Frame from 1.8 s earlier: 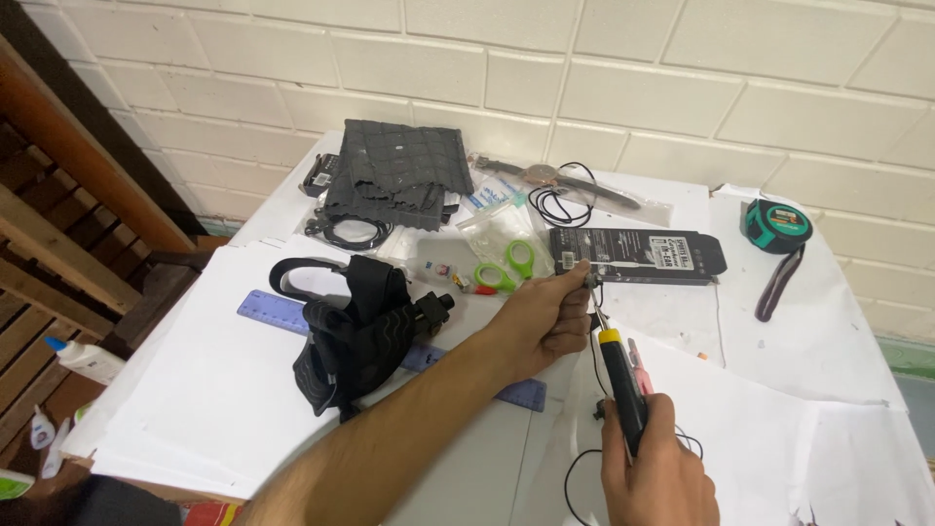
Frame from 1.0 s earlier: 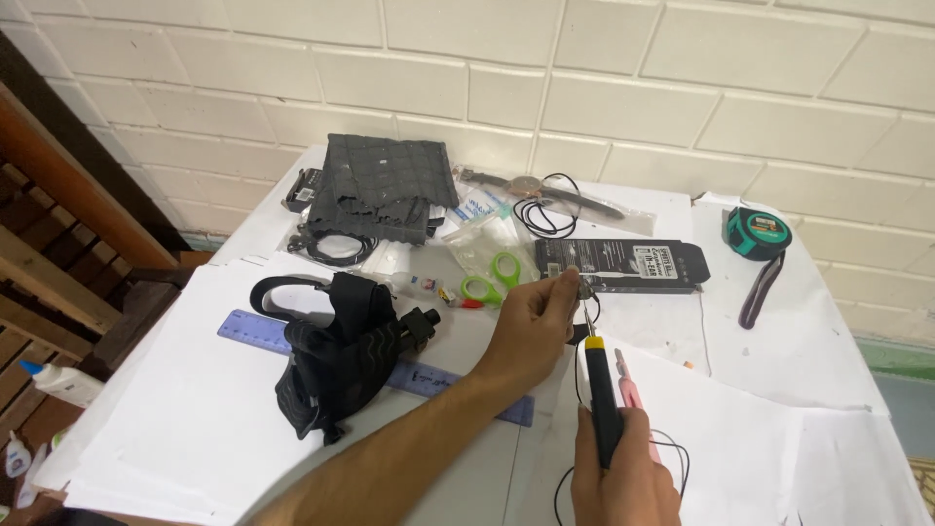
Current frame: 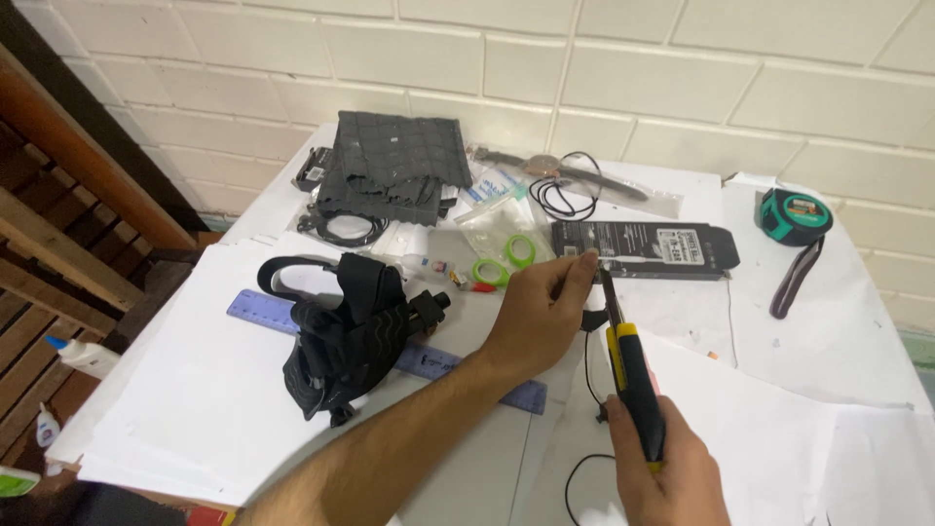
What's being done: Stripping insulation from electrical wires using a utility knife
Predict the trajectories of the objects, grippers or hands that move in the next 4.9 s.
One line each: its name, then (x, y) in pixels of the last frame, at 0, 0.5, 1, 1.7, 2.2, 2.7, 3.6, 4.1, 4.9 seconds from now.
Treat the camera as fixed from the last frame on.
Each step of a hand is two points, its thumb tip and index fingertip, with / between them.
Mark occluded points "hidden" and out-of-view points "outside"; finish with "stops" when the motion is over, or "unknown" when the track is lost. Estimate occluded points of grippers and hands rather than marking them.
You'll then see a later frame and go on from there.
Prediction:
black and yellow utility knife: (631, 362) (640, 361) (638, 353) (661, 345) (620, 340) (605, 353) (615, 370) (621, 370) (629, 366)
thin black wire: (587, 374) (583, 381) (582, 379) (569, 384) (570, 382) (573, 378) (591, 378) (601, 377) (610, 374)
left hand: (592, 257)/(567, 305) (598, 263)/(563, 306) (596, 266)/(572, 308) (600, 296)/(579, 298) (593, 263)/(568, 305) (579, 250)/(559, 305) (584, 246)/(564, 292) (588, 257)/(549, 288) (589, 253)/(547, 285)
right hand: (615, 402)/(620, 403) (623, 400)/(642, 448) (622, 389)/(642, 438) (643, 372)/(674, 430) (603, 375)/(610, 431) (585, 390)/(595, 425) (605, 411)/(641, 397) (611, 410)/(646, 426) (623, 404)/(653, 424)

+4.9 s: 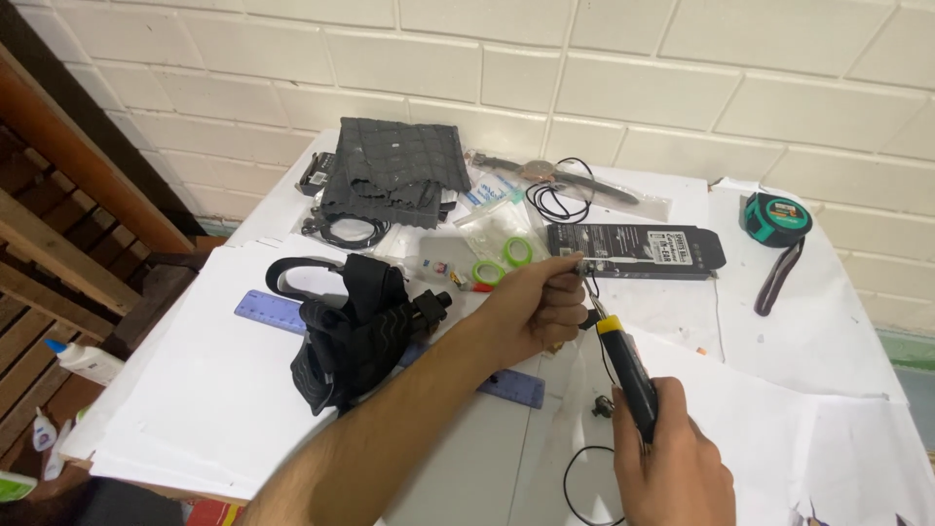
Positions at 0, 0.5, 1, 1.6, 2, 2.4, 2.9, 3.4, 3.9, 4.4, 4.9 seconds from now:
thin black wire: (605, 368) (599, 368) (586, 367) (582, 363) (581, 363) (580, 366) (582, 371) (575, 375) (572, 378) stops
left hand: (584, 254)/(544, 284) (579, 249)/(540, 284) (577, 241)/(546, 283) (570, 236)/(546, 278) (568, 236)/(543, 280) (572, 240)/(559, 290) (581, 250)/(570, 299) (586, 255)/(560, 298) (584, 258)/(567, 303) (590, 264)/(554, 301) (592, 266)/(558, 303)
right hand: (617, 397)/(647, 416) (613, 396)/(643, 414) (601, 393)/(630, 402) (598, 390)/(627, 386) (596, 394)/(626, 384) (599, 399)/(624, 394) (610, 405)/(624, 420) (612, 403)/(625, 438) (609, 402)/(616, 431) (612, 398)/(634, 438) (608, 390)/(628, 428)

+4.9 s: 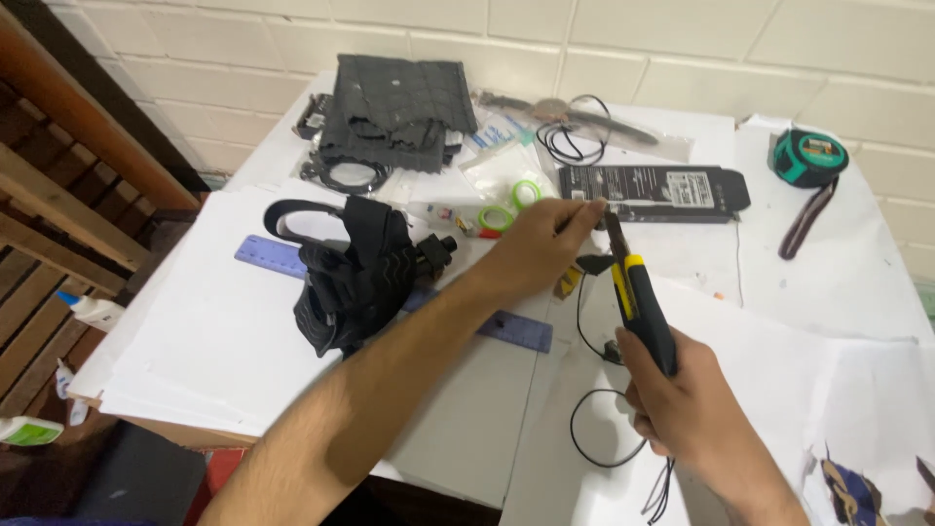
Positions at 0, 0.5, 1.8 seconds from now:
black and yellow utility knife: (640, 297) (643, 291) (615, 295)
right hand: (618, 333)/(639, 370) (621, 327)/(647, 369) (593, 329)/(609, 353)

